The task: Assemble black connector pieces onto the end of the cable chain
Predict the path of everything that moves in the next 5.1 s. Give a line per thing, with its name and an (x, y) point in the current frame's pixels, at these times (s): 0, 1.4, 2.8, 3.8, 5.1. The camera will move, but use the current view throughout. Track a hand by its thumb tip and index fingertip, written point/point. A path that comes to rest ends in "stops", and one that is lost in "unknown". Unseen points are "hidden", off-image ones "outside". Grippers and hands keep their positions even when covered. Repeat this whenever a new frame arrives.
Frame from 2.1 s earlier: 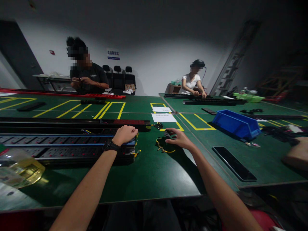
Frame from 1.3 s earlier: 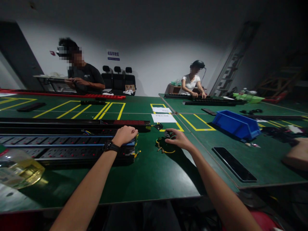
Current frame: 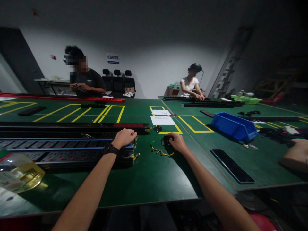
left hand: (136, 133)/(132, 139) (133, 152)/(134, 151) stops
right hand: (171, 140)/(165, 136) (172, 130)/(170, 130) (144, 155)/(141, 152) stops

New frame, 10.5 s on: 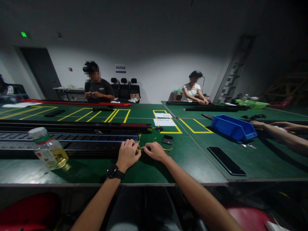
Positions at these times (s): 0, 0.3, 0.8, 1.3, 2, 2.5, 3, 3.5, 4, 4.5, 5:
right hand: (144, 148)/(146, 152) (143, 151)/(146, 154) (144, 152)/(146, 155) (145, 150)/(148, 156) (144, 149)/(147, 156) (144, 147)/(147, 154) (143, 146)/(147, 153) (176, 127)/(174, 131) (173, 139)/(170, 137) (173, 138)/(171, 137) (174, 135)/(172, 136)

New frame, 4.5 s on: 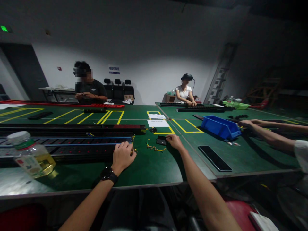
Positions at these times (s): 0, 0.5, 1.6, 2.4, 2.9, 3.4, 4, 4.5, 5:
black plastic connector end piece: (161, 139) (163, 140) (162, 140) (164, 141) (165, 136) (156, 140) (140, 146) (139, 148) (139, 150)
black plastic connector end piece: (160, 142) (159, 141) (153, 138) stops

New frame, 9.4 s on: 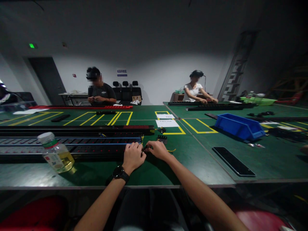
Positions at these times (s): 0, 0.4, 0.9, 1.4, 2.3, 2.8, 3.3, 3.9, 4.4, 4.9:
right hand: (147, 149)/(146, 147) (147, 150)/(146, 147) (148, 148)/(146, 147) (148, 148)/(147, 148) (149, 148)/(146, 147) (149, 149)/(146, 147) (150, 139)/(151, 145) (148, 144)/(151, 149) stops

